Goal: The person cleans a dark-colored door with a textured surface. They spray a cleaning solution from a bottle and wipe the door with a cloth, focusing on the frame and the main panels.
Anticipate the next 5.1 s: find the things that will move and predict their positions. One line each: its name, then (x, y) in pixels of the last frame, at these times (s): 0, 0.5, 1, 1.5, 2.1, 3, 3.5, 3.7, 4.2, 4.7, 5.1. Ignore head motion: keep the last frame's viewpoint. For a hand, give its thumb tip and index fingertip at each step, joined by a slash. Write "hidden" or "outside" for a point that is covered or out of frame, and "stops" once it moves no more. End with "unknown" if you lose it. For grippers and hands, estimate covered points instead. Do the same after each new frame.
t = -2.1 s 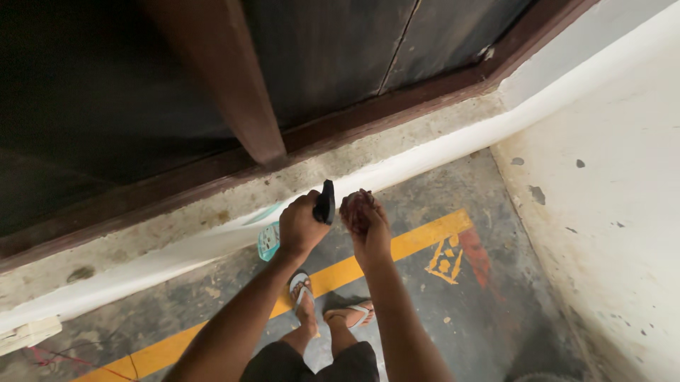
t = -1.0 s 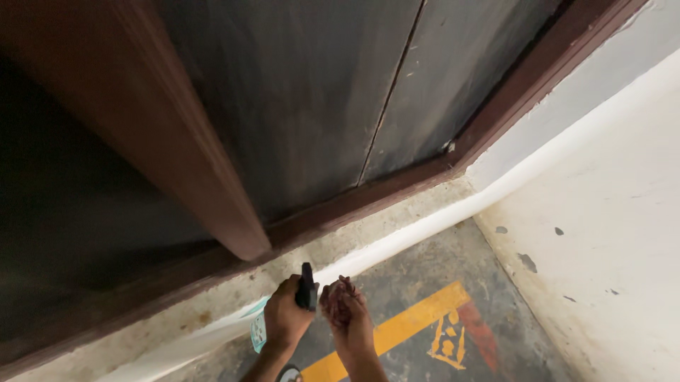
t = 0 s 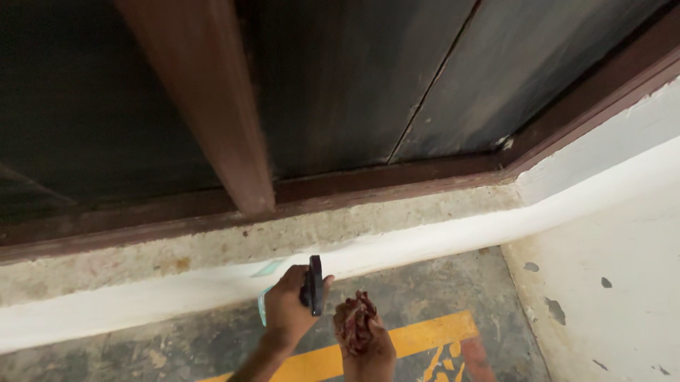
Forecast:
turquoise spray bottle with black trigger: (289, 297) (284, 312) (299, 309) (330, 306) (363, 304) (414, 304) (424, 303) (407, 298) (268, 278) (236, 274) (239, 273)
crumpled dark red cloth: (357, 322) (356, 340) (368, 347) (381, 352) (399, 358) (430, 366) (429, 371) (425, 361) (362, 245) (360, 212) (282, 222)
left hand: (330, 278)/(311, 275) (319, 283)/(304, 294) (336, 285)/(318, 297) (370, 289)/(352, 293) (406, 292)/(388, 295) (461, 300)/(440, 301) (474, 306)/(451, 309) (440, 294)/(425, 293) (284, 257)/(284, 248) (245, 253)/(251, 236) (243, 255)/(248, 231)
right hand: (373, 322)/(360, 296) (371, 342)/(361, 314) (380, 352)/(368, 321) (398, 356)/(387, 326) (415, 364)/(403, 334) (445, 378)/(432, 343) (444, 380)/(429, 350) (444, 370)/(435, 339) (368, 247)/(378, 234) (357, 206)/(369, 202) (273, 220)/(286, 214)

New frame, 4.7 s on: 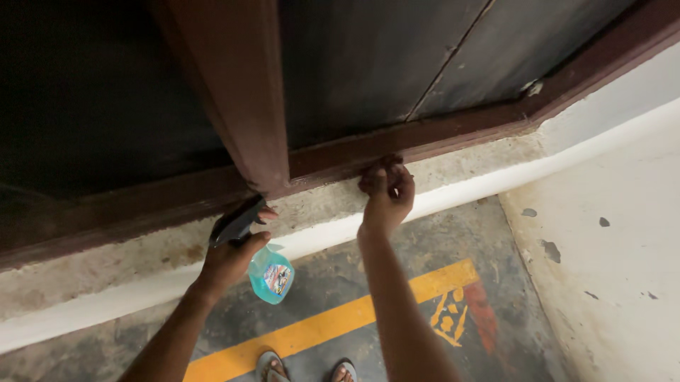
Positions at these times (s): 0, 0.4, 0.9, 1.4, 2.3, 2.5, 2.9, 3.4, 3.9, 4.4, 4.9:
turquoise spray bottle with black trigger: (259, 258) (261, 255) (256, 252) (261, 256) (252, 252) (253, 252) (235, 241) (259, 256) (262, 249) (309, 239) (374, 223)
crumpled dark red cloth: (382, 177) (299, 196) (299, 190) (322, 185) (283, 181) (288, 189) (269, 175) (367, 172) (344, 181) (374, 174) (443, 154)
left hand: (265, 235)/(269, 216) (261, 236)/(263, 210) (259, 235)/(259, 212) (260, 233)/(261, 224) (254, 233)/(255, 229) (253, 234)/(256, 224) (253, 233)/(250, 213) (251, 235)/(253, 231) (253, 235)/(255, 223) (315, 218)/(316, 212) (374, 195)/(375, 191)
right hand: (379, 171)/(391, 165) (290, 196)/(303, 188) (296, 189)/(303, 180) (317, 179)/(317, 172) (284, 184)/(290, 171) (285, 191)/(287, 179) (262, 184)/(267, 173) (364, 173)/(365, 163) (345, 178)/(347, 161) (370, 178)/(376, 167) (438, 153)/(449, 138)

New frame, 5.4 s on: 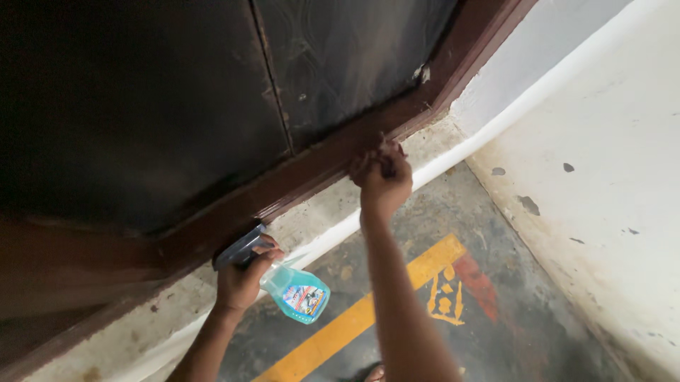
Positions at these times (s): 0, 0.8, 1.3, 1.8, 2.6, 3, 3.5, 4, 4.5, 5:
turquoise spray bottle with black trigger: (280, 280) (282, 280) (284, 278) (284, 277) (286, 279) (294, 273) (308, 263) stops
crumpled dark red cloth: (376, 161) (381, 159) (411, 138) (393, 161) (447, 116) (395, 154) (431, 132) (427, 85) (332, 156) (374, 130)
left hand: (272, 253)/(272, 255) (271, 253)/(273, 247) (268, 256)/(273, 247) (268, 254)/(272, 245) (270, 252)/(274, 250) (287, 243)/(286, 245) (300, 239)/(300, 241) (298, 237)/(301, 235) stops
right hand: (377, 159)/(378, 151) (374, 155)/(373, 149) (414, 135)/(417, 126) (395, 148)/(389, 148) (445, 118)/(453, 105) (397, 155)/(398, 136) (428, 128)/(428, 119) (418, 93)/(413, 80) (331, 174)/(315, 165) (364, 146)/(368, 144)

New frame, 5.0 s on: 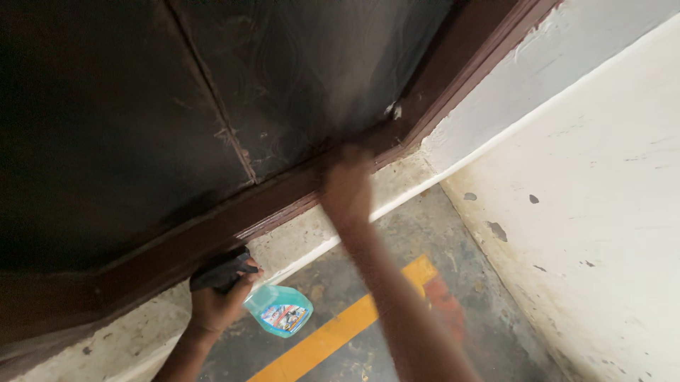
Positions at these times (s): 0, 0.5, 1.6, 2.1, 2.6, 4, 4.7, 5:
turquoise spray bottle with black trigger: (261, 299) (262, 298) (262, 296) (259, 297) (259, 301) outside hidden hidden
crumpled dark red cloth: (340, 161) (396, 134) (339, 193) (324, 186) (295, 189) outside hidden hidden
left hand: (253, 273)/(254, 269) (251, 273)/(254, 270) (251, 272)/(256, 269) (249, 275)/(254, 270) (254, 273)/(253, 261) outside unknown
right hand: (328, 177)/(333, 174) (386, 159)/(386, 142) (326, 189)/(331, 176) (312, 189)/(320, 166) (276, 193)/(275, 181) outside unknown

